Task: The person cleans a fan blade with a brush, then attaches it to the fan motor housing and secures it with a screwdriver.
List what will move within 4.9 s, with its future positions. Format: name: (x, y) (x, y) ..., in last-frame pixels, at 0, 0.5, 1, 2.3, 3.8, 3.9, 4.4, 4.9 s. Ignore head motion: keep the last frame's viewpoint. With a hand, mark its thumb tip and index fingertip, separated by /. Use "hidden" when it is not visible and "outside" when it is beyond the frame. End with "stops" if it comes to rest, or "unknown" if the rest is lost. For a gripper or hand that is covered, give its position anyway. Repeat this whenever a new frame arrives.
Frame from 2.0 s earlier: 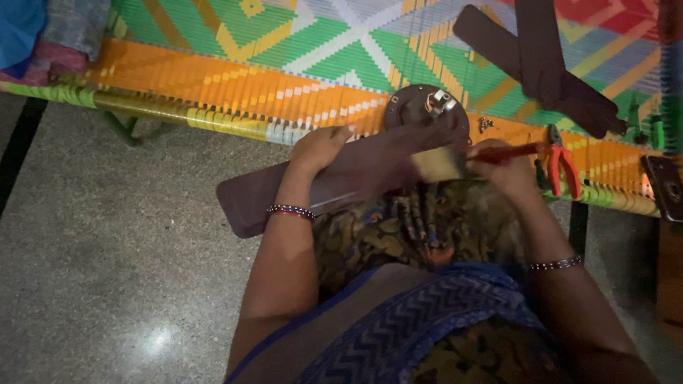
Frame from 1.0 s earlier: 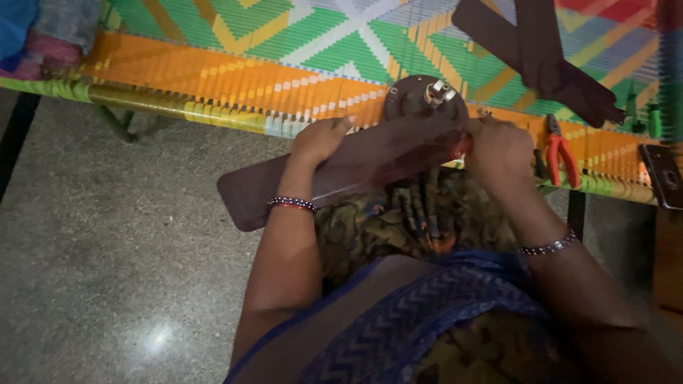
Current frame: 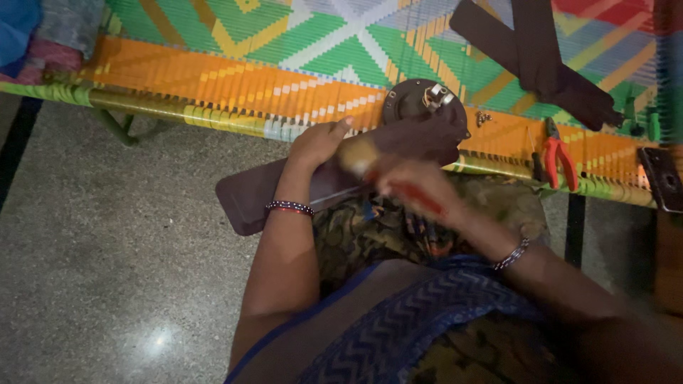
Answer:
dark brown fan blade: (337, 175) (344, 173) (342, 172) (395, 0) (382, 86) (381, 84) (381, 89) (351, 95)
red-handled paintbrush: (390, 179) (463, 146) (477, 151) (586, 141) (510, 116) (514, 108) (477, 144) (465, 179)
left hand: (349, 118)/(338, 129) (349, 119)/(340, 128) (349, 124)/(338, 135) (349, 66)/(349, 50) (362, 94)/(363, 71) (361, 94)/(364, 73) (354, 92)/(358, 77) (322, 90)/(321, 77)
right hand: (385, 194)/(379, 187) (460, 162)/(453, 148) (477, 160)/(469, 151) (580, 137)/(596, 132) (497, 115)/(509, 106) (499, 109)/(510, 101) (462, 155)/(470, 147) (455, 189)/(460, 182)

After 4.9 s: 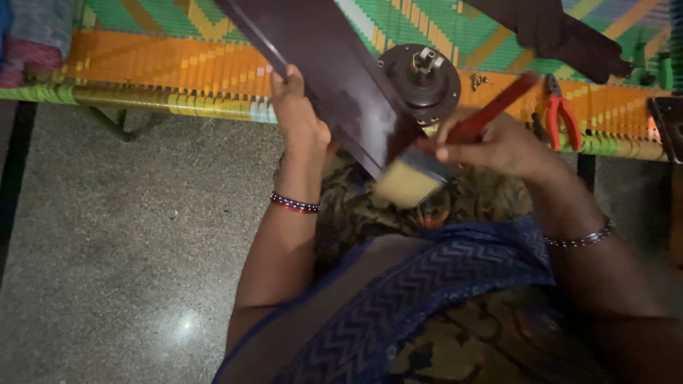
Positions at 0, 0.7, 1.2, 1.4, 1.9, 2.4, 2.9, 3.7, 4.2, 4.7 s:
dark brown fan blade: (326, 69) (313, 57) (332, 26) (341, 20) (362, 14) (357, 17) (349, 21) (351, 27) (356, 9) (339, 50)
red-handled paintbrush: (448, 144) (478, 136) (464, 142) (491, 97) (478, 101) (438, 135) (469, 117) (521, 107) (449, 127) (464, 146)
left hand: (294, 67)/(292, 53) (294, 70)/(290, 51) (323, 66)/(320, 44) (331, 65)/(330, 39) (342, 63)/(344, 39) (341, 66)/(342, 42) (336, 65)/(345, 43) (326, 59)/(324, 38) (331, 49)/(327, 20) (301, 52)/(330, 29)
right hand: (438, 155)/(443, 148) (462, 142)/(468, 134) (452, 151)/(455, 139) (474, 111)/(482, 94) (462, 109)/(472, 96) (434, 147)/(436, 138) (455, 127)/(458, 112) (494, 110)/(496, 100) (418, 134)/(425, 125) (442, 157)/(434, 138)

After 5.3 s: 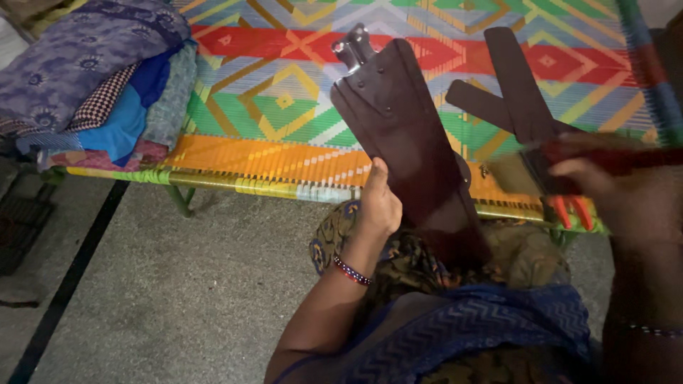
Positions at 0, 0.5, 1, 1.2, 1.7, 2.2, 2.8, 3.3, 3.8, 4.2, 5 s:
dark brown fan blade: (411, 155) (428, 153) (418, 147) (434, 156) (421, 155) (425, 154) (415, 161) (409, 159) (417, 160) (410, 160) (400, 160)
red-handled paintbrush: (576, 165) (507, 78) (464, 191) (456, 109) (490, 202) (495, 94) (500, 138) (489, 181) (534, 120) (493, 186) (491, 224)
left hand: (377, 161)/(397, 146) (390, 158)/(405, 147) (382, 156)/(412, 149) (374, 160)/(405, 142) (361, 160)/(407, 142) (365, 162)/(415, 147) (370, 167)/(397, 172) (365, 184)/(377, 202) (372, 171)/(408, 166) (367, 165)/(401, 158) (360, 169)/(385, 164)
right hand: (556, 158)/(566, 146) (498, 96)/(502, 69) (471, 213)/(457, 196) (448, 134)/(440, 101) (484, 222)/(476, 206) (507, 103)/(501, 92) (502, 147)/(497, 136) (489, 195)/(481, 184) (509, 141)/(521, 118) (495, 202)/(488, 190) (492, 233)/(485, 224)

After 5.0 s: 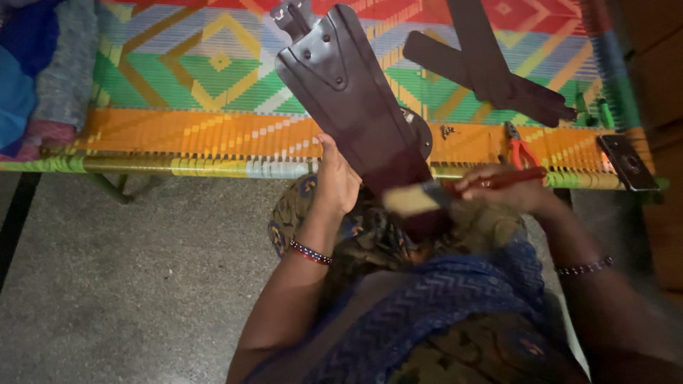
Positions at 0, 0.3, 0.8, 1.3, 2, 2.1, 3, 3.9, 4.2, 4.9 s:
dark brown fan blade: (365, 123) (362, 122) (359, 125) (338, 129) (289, 129) (290, 132) (294, 134) (288, 130) (290, 129) (361, 135)
red-handled paintbrush: (461, 189) (455, 193) (455, 193) (460, 191) (417, 189) (414, 193) (434, 201) (426, 222) (431, 218) (456, 153)
left hand: (319, 136)/(349, 127) (319, 136)/(343, 128) (317, 142)/(331, 135) (324, 148)/(342, 141) (271, 144)/(290, 134) (269, 145)/(289, 135) (260, 148)/(281, 133) (263, 146)/(287, 130) (266, 144)/(284, 133) (336, 139)/(360, 128)
right hand: (462, 198)/(455, 189) (459, 205)/(453, 198) (457, 205)/(454, 200) (457, 198)/(452, 191) (430, 214)/(421, 200) (423, 210)/(408, 195) (435, 218)/(433, 192) (425, 234)/(420, 226) (432, 227)/(429, 218) (454, 168)/(454, 153)

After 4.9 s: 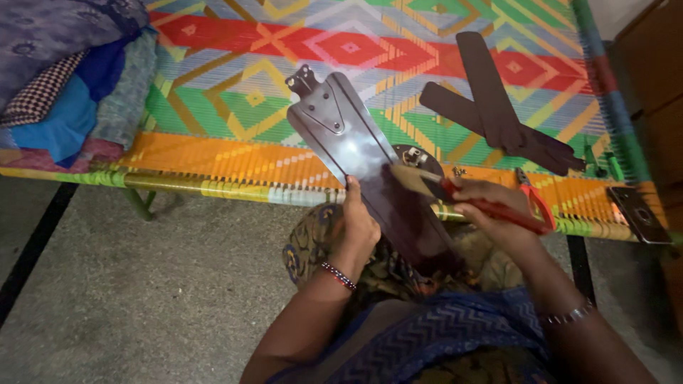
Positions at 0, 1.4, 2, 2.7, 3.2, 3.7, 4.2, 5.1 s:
dark brown fan blade: (374, 176) (379, 177) (387, 169) (387, 164) (388, 161) (384, 163) (385, 163) (373, 171)
red-handled paintbrush: (461, 196) (451, 130) (440, 174) (437, 183) (447, 185) (454, 226) (460, 246) (461, 243)
left hand: (351, 178)/(373, 170) (348, 187)/(348, 181) (344, 180)/(382, 174) (352, 177)/(383, 174) (354, 174)/(389, 168) (351, 175)/(387, 170) (350, 175)/(385, 173) (343, 186)/(354, 191)
right hand: (459, 210)/(459, 196) (444, 141)/(444, 133) (443, 181)/(443, 177) (434, 196)/(431, 188) (452, 189)/(451, 187) (456, 236)/(447, 228) (467, 256)/(464, 251) (457, 256)/(455, 251)

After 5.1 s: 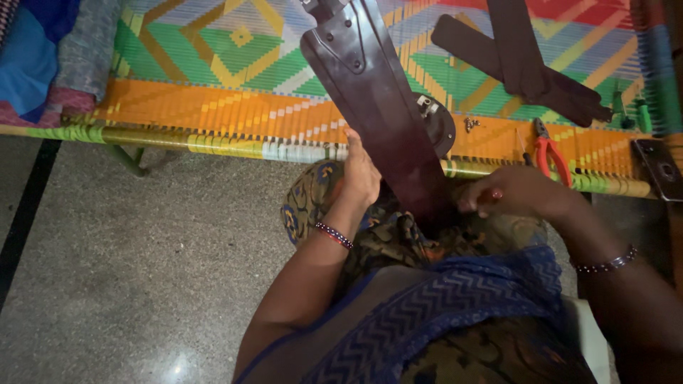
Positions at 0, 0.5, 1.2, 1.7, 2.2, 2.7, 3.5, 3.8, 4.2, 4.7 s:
dark brown fan blade: (382, 115) (406, 117) (404, 119) (406, 117) (395, 108) (386, 113) (377, 112) (375, 113) (371, 110) (356, 128)
red-handled paintbrush: (478, 198) (447, 81) (406, 96) (438, 57) (470, 209) (479, 185) (465, 198) (474, 190) (549, 127) (500, 145)
left hand: (348, 133)/(360, 138) (369, 126)/(401, 120) (369, 127)/(396, 119) (373, 125)/(395, 122) (363, 123)/(388, 119) (355, 127)/(370, 128) (346, 128)/(364, 131) (345, 129)/(364, 135) (342, 140)/(365, 125) (352, 140)/(380, 126)
right hand: (473, 213)/(471, 207) (442, 113)/(440, 102) (420, 118)/(408, 112) (430, 93)/(418, 85) (455, 220)/(448, 206) (477, 192)/(477, 187) (472, 211)/(466, 201) (477, 194)/(476, 192) (541, 126)/(549, 122) (496, 165)/(487, 160)

